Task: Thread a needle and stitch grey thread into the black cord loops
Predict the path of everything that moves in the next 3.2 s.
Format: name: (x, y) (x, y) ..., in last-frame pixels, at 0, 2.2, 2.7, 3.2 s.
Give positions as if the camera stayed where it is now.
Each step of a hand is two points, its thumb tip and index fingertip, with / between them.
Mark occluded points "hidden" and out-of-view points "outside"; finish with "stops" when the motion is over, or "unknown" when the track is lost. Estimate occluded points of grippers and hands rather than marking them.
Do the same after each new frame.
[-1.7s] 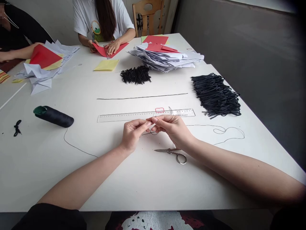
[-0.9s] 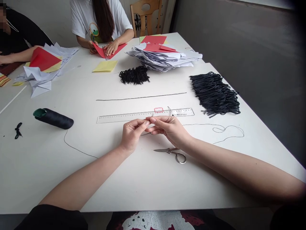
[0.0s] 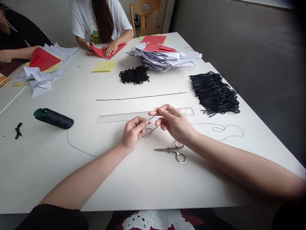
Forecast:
black thread spool with green core: (54, 118) (50, 121) (58, 120) (49, 127)
black cord piece: (154, 126) hidden hidden (182, 147)
thin grey spool thread: (82, 151) hidden hidden (143, 152)
left hand: (149, 121)/(147, 125) (57, 111)/(42, 116) (62, 111)/(47, 112) (97, 107)/(97, 102)

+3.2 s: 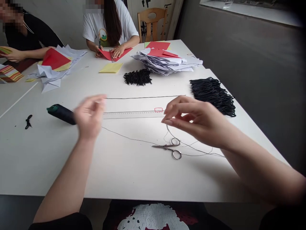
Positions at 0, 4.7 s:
thin grey spool thread: (141, 141) (135, 125)
left hand: (103, 101)/(104, 97) (133, 113)/(138, 108)
right hand: (165, 122)/(165, 124) (145, 105)/(147, 106)

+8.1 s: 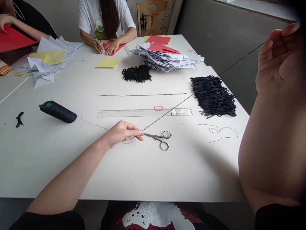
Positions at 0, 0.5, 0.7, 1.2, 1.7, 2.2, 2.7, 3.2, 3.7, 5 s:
small metal scissors: (159, 138) (159, 138) (159, 138) (159, 138) (156, 137) (155, 145) (148, 147) (148, 146) (161, 140) (161, 138)
black cord piece: (191, 96) (192, 96) (193, 97) (170, 120) (169, 120) (169, 120) (168, 121) (169, 120) (162, 120) (147, 110)
thin grey spool thread: (127, 141) (127, 141) (103, 128) (127, 139) (125, 141) (125, 141) (124, 143) (125, 143) (121, 133) (121, 133)
left hand: (143, 132)/(143, 136) (144, 134)/(143, 137) (143, 137)/(141, 139) (138, 125)/(138, 129) (140, 127)/(139, 129) (141, 125)/(140, 129) (142, 130)/(142, 133) (143, 131)/(142, 134) (129, 115)/(128, 117) (71, 107)/(60, 107)

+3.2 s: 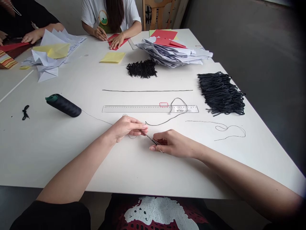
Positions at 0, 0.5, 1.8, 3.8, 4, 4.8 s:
black thread spool with green core: (64, 105) (64, 105) (64, 106) (70, 102) (71, 98) (71, 98)
small metal scissors: (155, 142) (167, 136) (167, 134) (172, 136) stops
black cord piece: (176, 116) (168, 116) (154, 105) stops
thin grey spool thread: (131, 137) (127, 127) (127, 127) hidden hidden (155, 121)
left hand: (149, 126)/(148, 129) (135, 111)/(134, 112) (77, 101)/(65, 101) (70, 88)/(60, 89) (75, 84)/(63, 75) (150, 123)/(152, 110)
right hand: (149, 148)/(165, 147) (173, 143)/(168, 139) (172, 138)/(170, 139) unknown

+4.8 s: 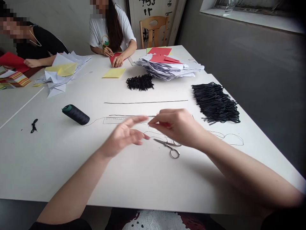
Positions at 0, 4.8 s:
left hand: (144, 135)/(147, 122) (87, 107)/(71, 90)

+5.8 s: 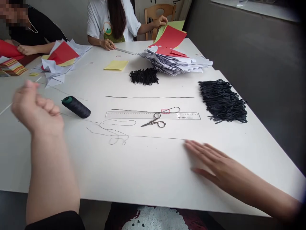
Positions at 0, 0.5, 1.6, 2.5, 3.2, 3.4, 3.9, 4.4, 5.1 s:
black cord piece: (153, 112) (153, 112) (153, 112) (153, 112) (153, 112) (153, 112) (164, 107) (161, 106) (159, 107)
thin grey spool thread: (112, 131) hidden (134, 134) (105, 127) (110, 126) (110, 126) (112, 125) stops
loose thin thread length: (185, 140) (215, 143) stops

